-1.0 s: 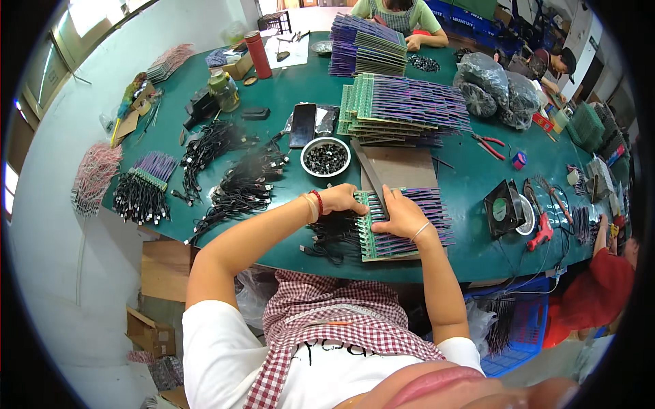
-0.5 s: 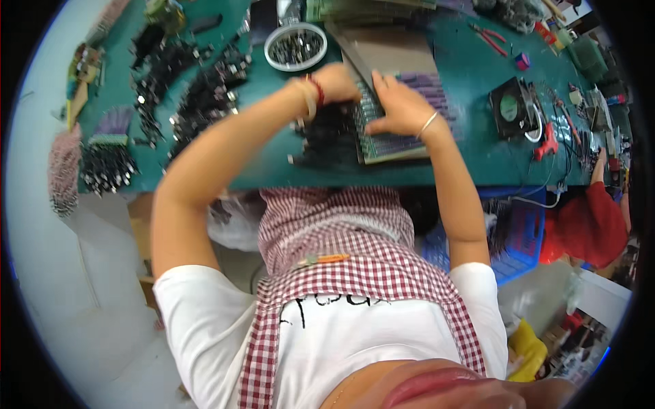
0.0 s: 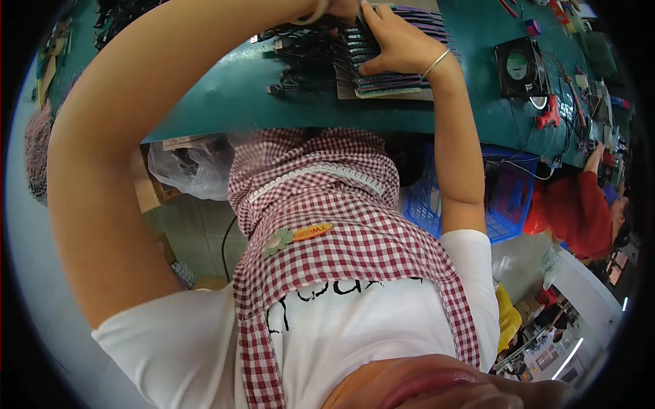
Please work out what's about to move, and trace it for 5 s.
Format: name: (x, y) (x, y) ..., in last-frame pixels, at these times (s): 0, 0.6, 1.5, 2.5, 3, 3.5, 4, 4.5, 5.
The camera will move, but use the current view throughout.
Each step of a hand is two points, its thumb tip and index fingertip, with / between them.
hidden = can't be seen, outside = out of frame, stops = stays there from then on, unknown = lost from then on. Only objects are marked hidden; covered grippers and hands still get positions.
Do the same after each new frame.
green circuit board panel with black USB cables and purple wires: (351, 56) (341, 56) (81, 103) stops
long flat metal strip: (367, 31) (366, 6) outside (376, 6) (362, 12) (359, 2) (344, 1) stops
green circuit board panel with purple wires: hidden hidden (410, 71) (374, 63) (365, 64) (365, 58) (353, 51) stops
left hand: (346, 32)/(334, 28) (340, 19)/(342, 20) (80, 94)/(68, 98) (333, 109)/(364, 88) (338, 49)/(329, 42) (340, 54)/(333, 52) outside outside outside
right hand: (366, 61)/(365, 7) (377, 26)/(369, 9) (398, 40)/(406, 23) (375, 24)/(393, 22) (354, 21)/(374, 19) (358, 25)/(378, 24) (376, 26)/(397, 9) (382, 48)/(388, 26) (354, 41)/(354, 19)

